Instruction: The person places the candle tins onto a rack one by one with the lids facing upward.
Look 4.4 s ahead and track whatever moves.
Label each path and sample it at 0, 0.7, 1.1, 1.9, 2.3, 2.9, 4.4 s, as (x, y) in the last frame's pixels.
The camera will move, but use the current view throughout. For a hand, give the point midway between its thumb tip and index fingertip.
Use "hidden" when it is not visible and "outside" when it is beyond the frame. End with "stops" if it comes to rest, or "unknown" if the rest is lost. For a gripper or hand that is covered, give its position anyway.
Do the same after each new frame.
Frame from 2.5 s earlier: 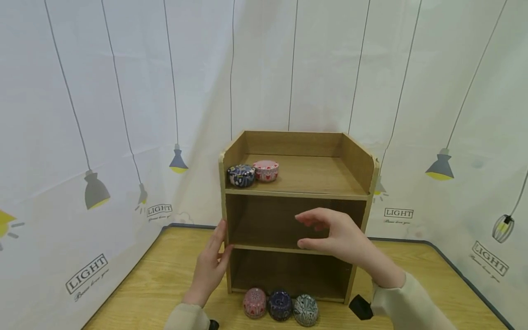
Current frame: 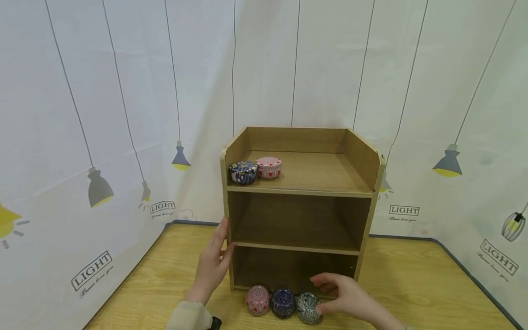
right hand: (311, 285) (311, 293) (310, 294) (305, 293) (304, 297) (303, 299) (304, 291)

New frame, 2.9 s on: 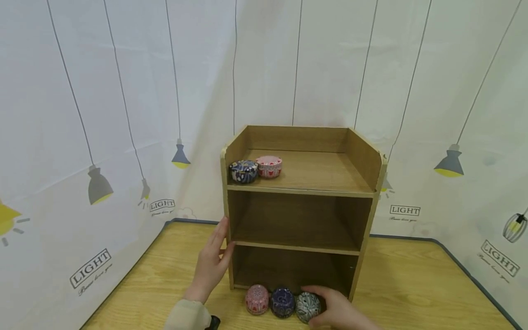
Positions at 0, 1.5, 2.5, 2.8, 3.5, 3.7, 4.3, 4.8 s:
green and white patterned candle tin: (309, 307) (309, 300) (308, 290) (308, 288) (308, 284) (307, 282) stops
right hand: (302, 298) (303, 291) (303, 282) (303, 280) (304, 275) stops

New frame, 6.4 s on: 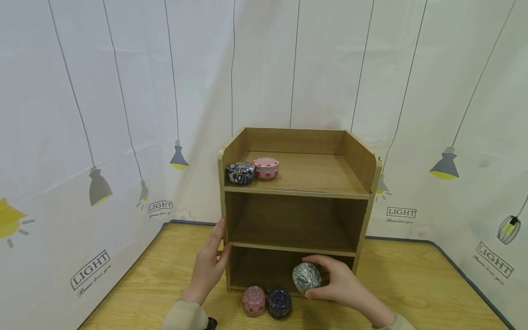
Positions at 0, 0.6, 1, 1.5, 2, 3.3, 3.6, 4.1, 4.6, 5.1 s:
green and white patterned candle tin: (307, 278) (305, 277) (303, 273) (303, 269) (303, 263) (301, 253) (301, 251) (302, 245) (301, 241) (300, 237)
right hand: (302, 270) (300, 269) (299, 266) (299, 262) (297, 255) (296, 248) (297, 246) (297, 241) (296, 235) (294, 230)

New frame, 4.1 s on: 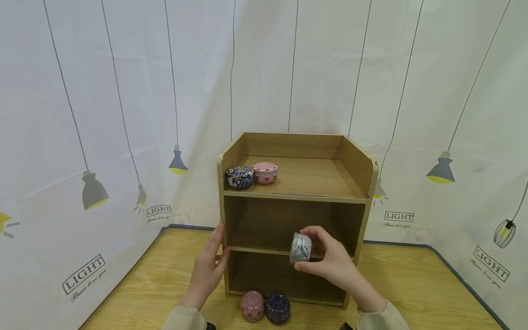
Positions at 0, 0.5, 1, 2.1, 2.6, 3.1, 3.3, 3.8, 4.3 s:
green and white patterned candle tin: (300, 248) (300, 244) (299, 240) (298, 230) (298, 224) (297, 220) (296, 217) (295, 212) (295, 207)
right hand: (296, 245) (295, 239) (292, 233) (293, 224) (293, 218) (293, 214) (292, 213) (293, 208) (295, 203)

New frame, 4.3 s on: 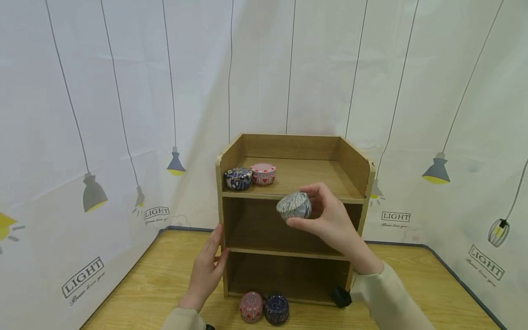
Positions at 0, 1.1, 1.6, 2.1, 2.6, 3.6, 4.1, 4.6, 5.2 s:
green and white patterned candle tin: (294, 207) (296, 187) (293, 179) (291, 177) (290, 177) (288, 181) stops
right hand: (293, 203) (295, 183) (292, 176) (290, 175) (290, 175) (286, 179) (285, 179) (285, 179) (288, 174)

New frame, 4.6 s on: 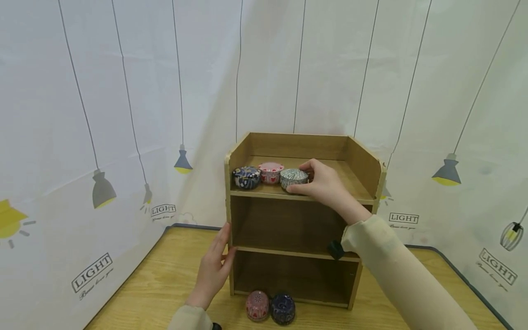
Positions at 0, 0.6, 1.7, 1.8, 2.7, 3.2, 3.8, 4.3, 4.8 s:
right hand: (293, 178) (296, 174) (306, 211) (305, 217) (300, 252) (294, 271) (289, 288) (285, 292) (280, 296)

